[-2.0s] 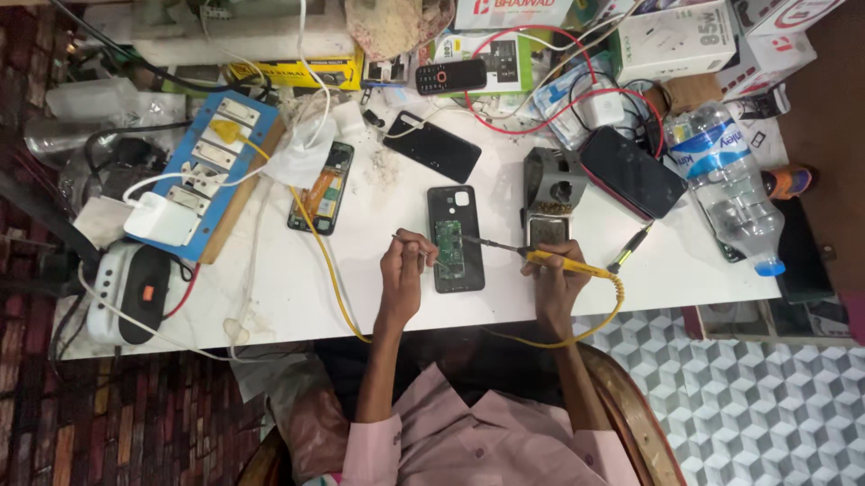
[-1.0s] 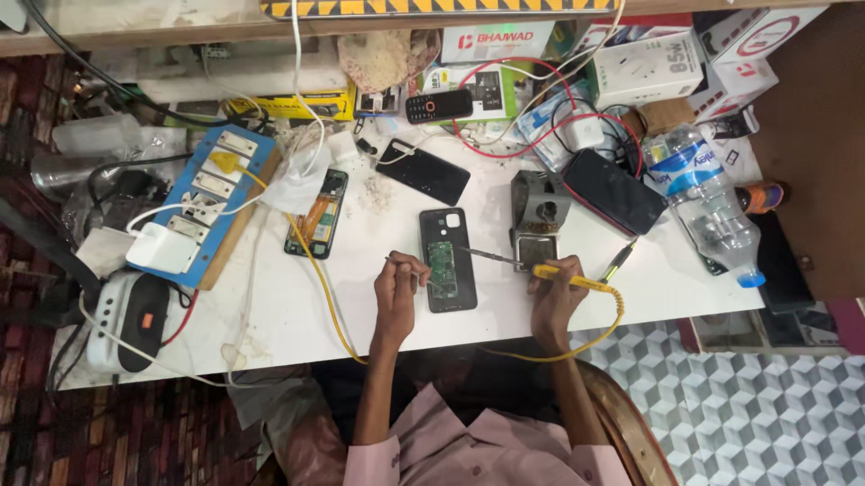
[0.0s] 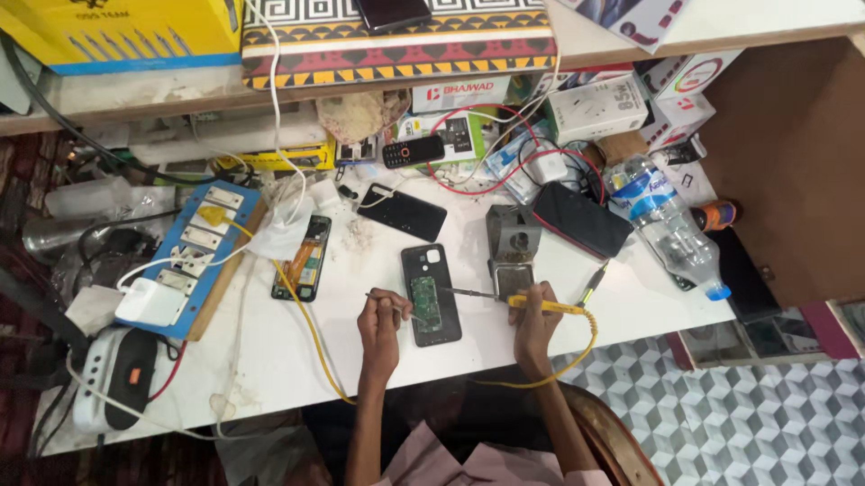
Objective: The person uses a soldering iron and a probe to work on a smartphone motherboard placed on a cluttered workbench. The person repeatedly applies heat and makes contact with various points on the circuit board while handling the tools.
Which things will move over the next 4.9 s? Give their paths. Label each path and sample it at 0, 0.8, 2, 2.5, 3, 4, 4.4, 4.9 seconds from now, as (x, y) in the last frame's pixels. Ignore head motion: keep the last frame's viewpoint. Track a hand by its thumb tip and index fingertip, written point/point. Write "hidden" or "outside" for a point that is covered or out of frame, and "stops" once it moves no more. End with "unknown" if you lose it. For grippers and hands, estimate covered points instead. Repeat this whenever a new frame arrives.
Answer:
right hand: (537, 288)/(525, 301) (535, 287)/(526, 304) (540, 287)/(530, 304) (540, 285)/(525, 300) (560, 291)/(535, 303) (534, 293)/(522, 299) (537, 293)/(533, 297) (527, 292)/(528, 290)

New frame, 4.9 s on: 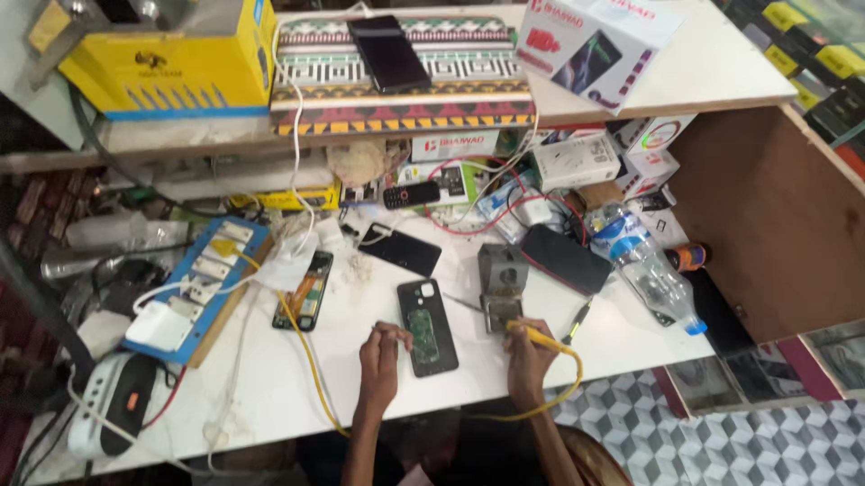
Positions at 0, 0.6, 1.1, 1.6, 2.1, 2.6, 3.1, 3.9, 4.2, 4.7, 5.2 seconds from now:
yellow soldering iron: (515, 327) (520, 327) (508, 335) stops
thin metal tweezers probe: (393, 336) (385, 340) (384, 336) (382, 337) (380, 340) (383, 341) (381, 336) (388, 312) (387, 323) stops
left hand: (392, 331)/(403, 341) (383, 333)/(395, 341) (382, 332)/(393, 341) (381, 333)/(393, 342) (379, 333)/(390, 341) (382, 333)/(395, 340) (375, 328)/(387, 335) (383, 312)/(396, 320) stops
right hand: (516, 325)/(517, 324) (526, 319)/(519, 320) (513, 318)/(510, 335) (505, 317)/(504, 333) (507, 316)/(506, 334) (501, 316)/(500, 332) (502, 318)/(500, 334) (505, 322)/(507, 340) (512, 323)/(513, 339) (507, 320)/(507, 336) (504, 319)/(504, 334)

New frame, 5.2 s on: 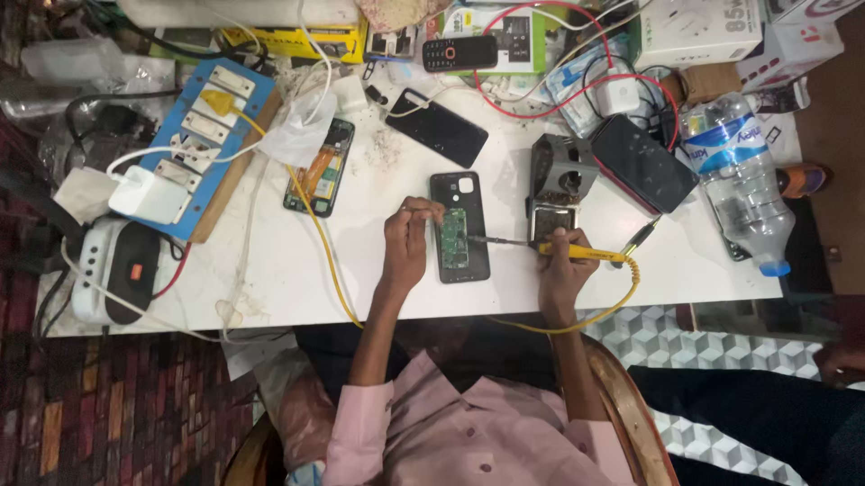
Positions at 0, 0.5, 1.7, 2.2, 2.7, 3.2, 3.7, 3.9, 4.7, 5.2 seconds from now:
thin metal tweezers probe: (423, 215) (424, 210) (334, 300) (406, 204) (426, 202) (388, 212) (422, 225) (425, 215) (417, 199) (422, 202)
left hand: (418, 206)/(426, 215) (419, 206)/(429, 214) (284, 292)/(309, 307) (395, 194)/(411, 203) (400, 191)/(423, 196) (402, 211)/(407, 215) (430, 227)/(421, 214) (434, 222)/(429, 218) (419, 189)/(420, 167) (419, 195)/(403, 160)

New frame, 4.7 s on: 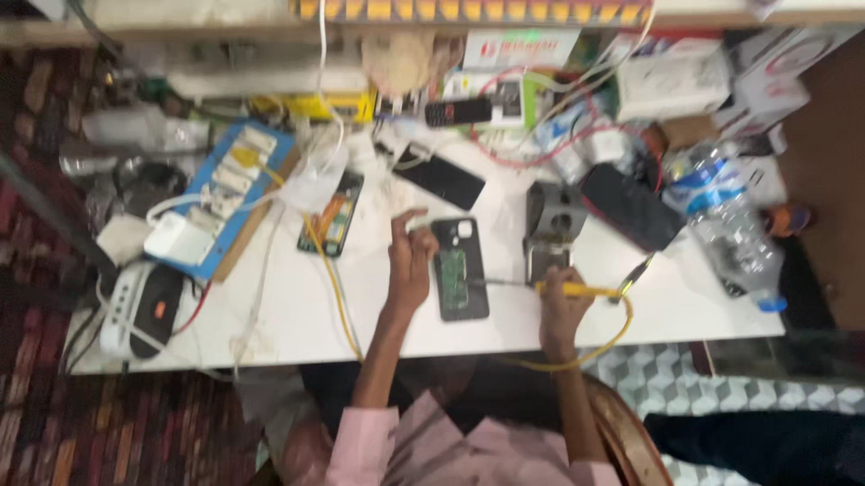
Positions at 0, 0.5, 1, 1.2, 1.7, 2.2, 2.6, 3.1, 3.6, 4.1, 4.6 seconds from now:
thin metal tweezers probe: (420, 240) (424, 242) (422, 266) (420, 265) (420, 258) (408, 237) (412, 245) (412, 242) (414, 240) (417, 251) (414, 260)
left hand: (422, 231)/(423, 211) (422, 236)/(408, 206) (411, 248)/(412, 230) (413, 250)/(417, 233) (423, 248)/(413, 227) (403, 236)/(419, 228) (401, 235)/(421, 232) (403, 232)/(422, 232) (407, 229)/(423, 236) (411, 234)/(424, 249) (408, 249)/(423, 260)

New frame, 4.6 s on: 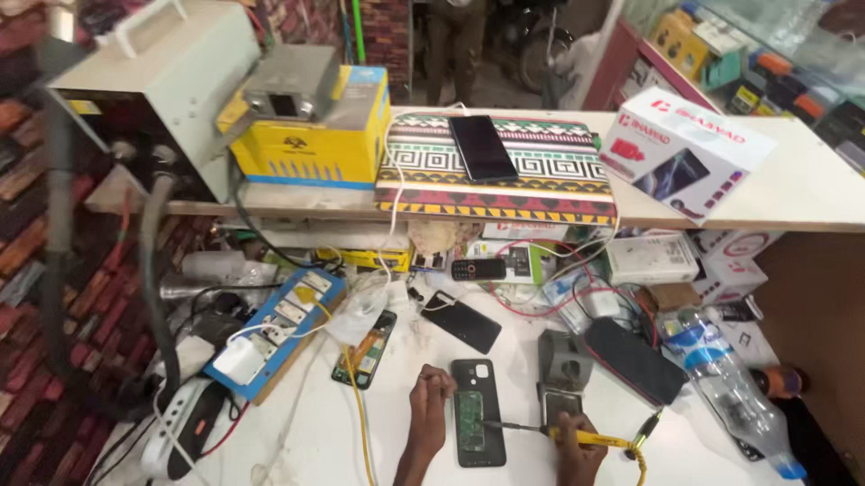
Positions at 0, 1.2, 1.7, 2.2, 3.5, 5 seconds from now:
yellow soldering iron: (562, 433) (573, 419) (562, 419) (554, 415) (554, 418) (587, 447)
right hand: (564, 411)/(565, 431) (580, 404)/(581, 422) (566, 403)/(569, 420) (558, 399)/(557, 412) (557, 403)/(555, 419) (581, 452)/(589, 441)

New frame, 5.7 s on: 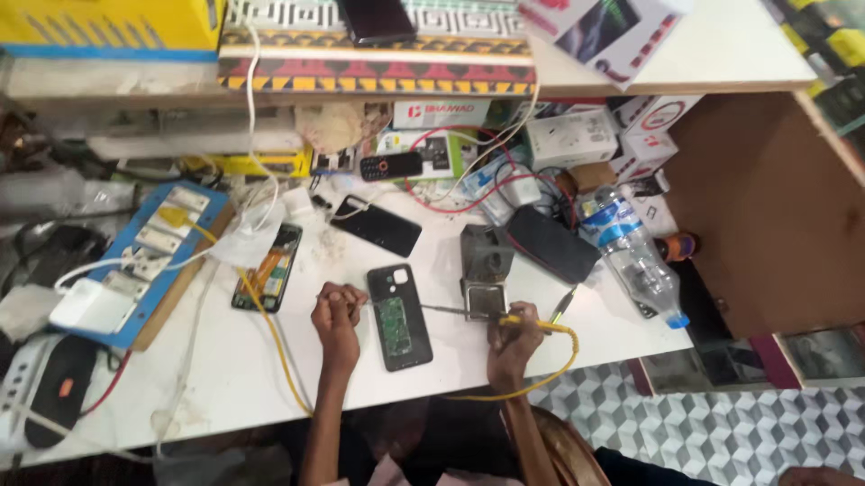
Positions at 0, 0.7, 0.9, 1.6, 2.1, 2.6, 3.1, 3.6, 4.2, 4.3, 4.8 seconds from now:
yellow soldering iron: (511, 319) (503, 317) (501, 313) (481, 314) (476, 316) stops
left hand: (334, 292)/(349, 304) (332, 297)/(348, 306) (333, 294)/(349, 306) (334, 295)/(349, 308) (335, 295)/(351, 309) (337, 297)/(355, 310) (300, 297)/(316, 298) (324, 289)/(342, 292) (335, 293)/(352, 297) stops
right hand: (529, 311)/(508, 315) (520, 312)/(504, 311) (516, 312)/(504, 310) (492, 303)/(482, 311) (488, 300)/(476, 309) stops

